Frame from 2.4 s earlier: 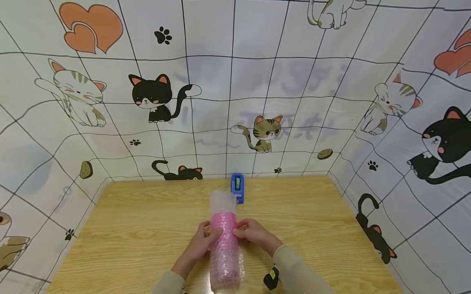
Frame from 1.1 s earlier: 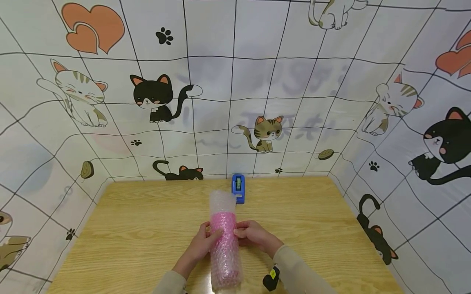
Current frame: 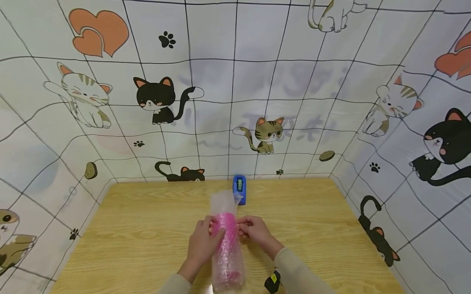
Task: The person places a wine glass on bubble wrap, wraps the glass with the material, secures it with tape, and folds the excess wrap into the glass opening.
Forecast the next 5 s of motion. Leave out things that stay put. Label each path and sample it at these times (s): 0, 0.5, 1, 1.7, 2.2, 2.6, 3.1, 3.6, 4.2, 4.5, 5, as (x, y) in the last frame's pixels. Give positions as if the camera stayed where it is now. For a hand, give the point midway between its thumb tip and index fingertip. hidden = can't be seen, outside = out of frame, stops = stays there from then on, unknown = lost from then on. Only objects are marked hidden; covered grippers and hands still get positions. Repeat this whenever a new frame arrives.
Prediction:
left hand: (224, 226) (217, 229) (218, 233) stops
right hand: (240, 225) (235, 222) (233, 223) (232, 224) (230, 224) (231, 224) (231, 224) (236, 218) (248, 195) (246, 195) (243, 195)

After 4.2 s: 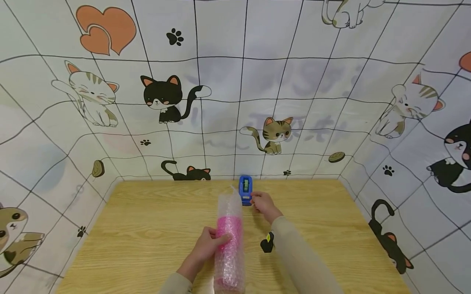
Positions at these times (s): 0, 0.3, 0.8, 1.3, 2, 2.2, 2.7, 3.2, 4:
right hand: (254, 196) (253, 196) (249, 195) (260, 196) (260, 195) (260, 195) (260, 197) (261, 198) (266, 206)

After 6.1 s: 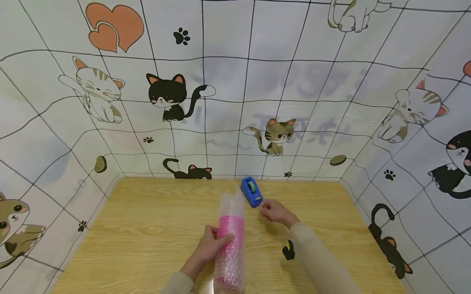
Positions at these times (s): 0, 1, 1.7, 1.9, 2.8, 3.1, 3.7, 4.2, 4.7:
left hand: (228, 235) (237, 232) (240, 232) (240, 232) (240, 232) (240, 232) (238, 233) (235, 232) (233, 233)
right hand: (263, 212) (245, 224) (246, 227) (245, 227) (245, 227) (246, 226) (245, 225) (246, 226) (249, 228)

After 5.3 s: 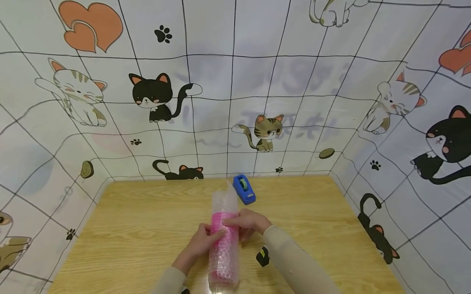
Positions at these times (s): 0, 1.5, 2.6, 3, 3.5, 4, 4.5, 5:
pink wine glass: (224, 243) (226, 243) (230, 216) (229, 213) stops
bubble wrap sheet: (224, 240) (226, 240) (230, 210) (229, 201) (231, 202) (232, 204) stops
left hand: (221, 232) (221, 225) (225, 204) (225, 200) (227, 205) (228, 205) (230, 204) (222, 197)
right hand: (231, 227) (234, 227) (237, 200) (237, 199) (238, 201) (240, 198) (236, 198) (236, 204)

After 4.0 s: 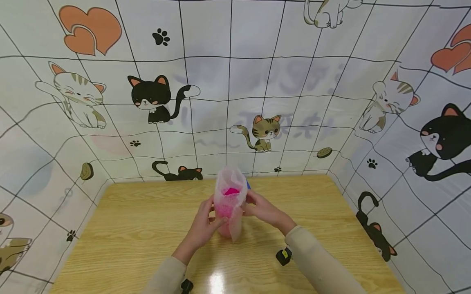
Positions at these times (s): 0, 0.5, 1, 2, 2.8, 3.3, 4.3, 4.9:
bubble wrap sheet: (230, 203) (231, 204) (230, 206) (231, 211) (231, 212) stops
left hand: (227, 205) (228, 204) (221, 197) (228, 197) stops

